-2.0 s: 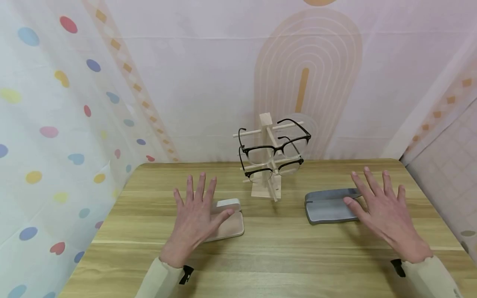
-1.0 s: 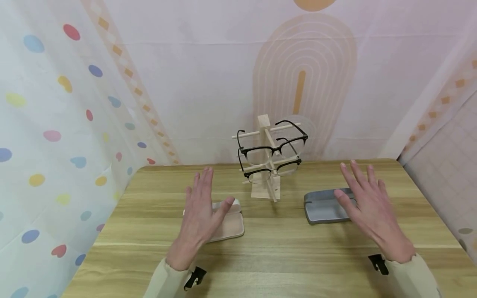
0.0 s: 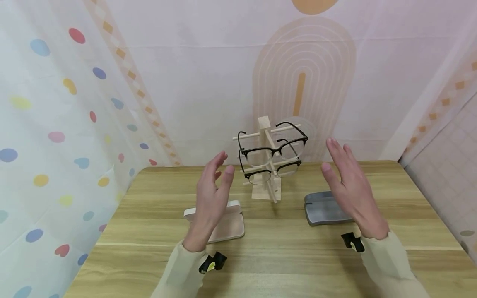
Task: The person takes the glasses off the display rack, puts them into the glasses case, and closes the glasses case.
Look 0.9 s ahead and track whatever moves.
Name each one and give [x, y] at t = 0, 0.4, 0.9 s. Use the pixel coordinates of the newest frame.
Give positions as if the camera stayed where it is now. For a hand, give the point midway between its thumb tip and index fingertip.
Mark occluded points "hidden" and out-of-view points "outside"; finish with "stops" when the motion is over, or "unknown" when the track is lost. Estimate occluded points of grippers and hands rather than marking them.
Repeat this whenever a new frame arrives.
left hand: [218, 158] [222, 152] [225, 149]
right hand: [313, 152] [309, 140] [301, 131]

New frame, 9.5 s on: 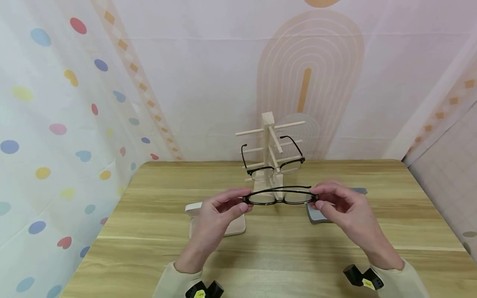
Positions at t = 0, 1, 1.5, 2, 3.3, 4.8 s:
black thick-framed glasses: [279, 200] [269, 207] [258, 208] [241, 213] [214, 217] [216, 220]
left hand: [238, 198] [227, 201] [216, 201] [201, 206] [177, 215] [181, 218]
right hand: [302, 197] [291, 200] [279, 201] [262, 207] [229, 206] [229, 211]

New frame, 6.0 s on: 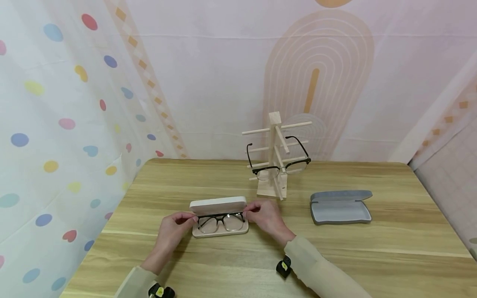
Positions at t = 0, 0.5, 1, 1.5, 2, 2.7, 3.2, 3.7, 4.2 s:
left hand: [187, 217] [186, 216] [182, 215] [178, 199] [185, 198] [187, 204] [187, 209] [188, 215] [189, 221]
right hand: [233, 213] [234, 213] [237, 210] [234, 198] [229, 194] [228, 201] [228, 205] [229, 211] [230, 216]

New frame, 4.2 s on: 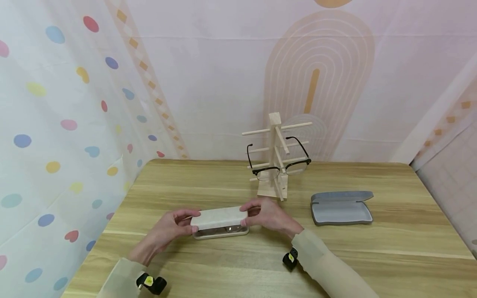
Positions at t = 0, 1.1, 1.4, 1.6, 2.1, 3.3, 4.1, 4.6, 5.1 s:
left hand: [190, 221] [189, 226] [189, 222] [189, 218] [187, 210] [196, 204] [215, 193] [226, 181] [231, 169]
right hand: [230, 217] [229, 223] [229, 221] [228, 221] [226, 211] [253, 216] [281, 203] [295, 183] [301, 164]

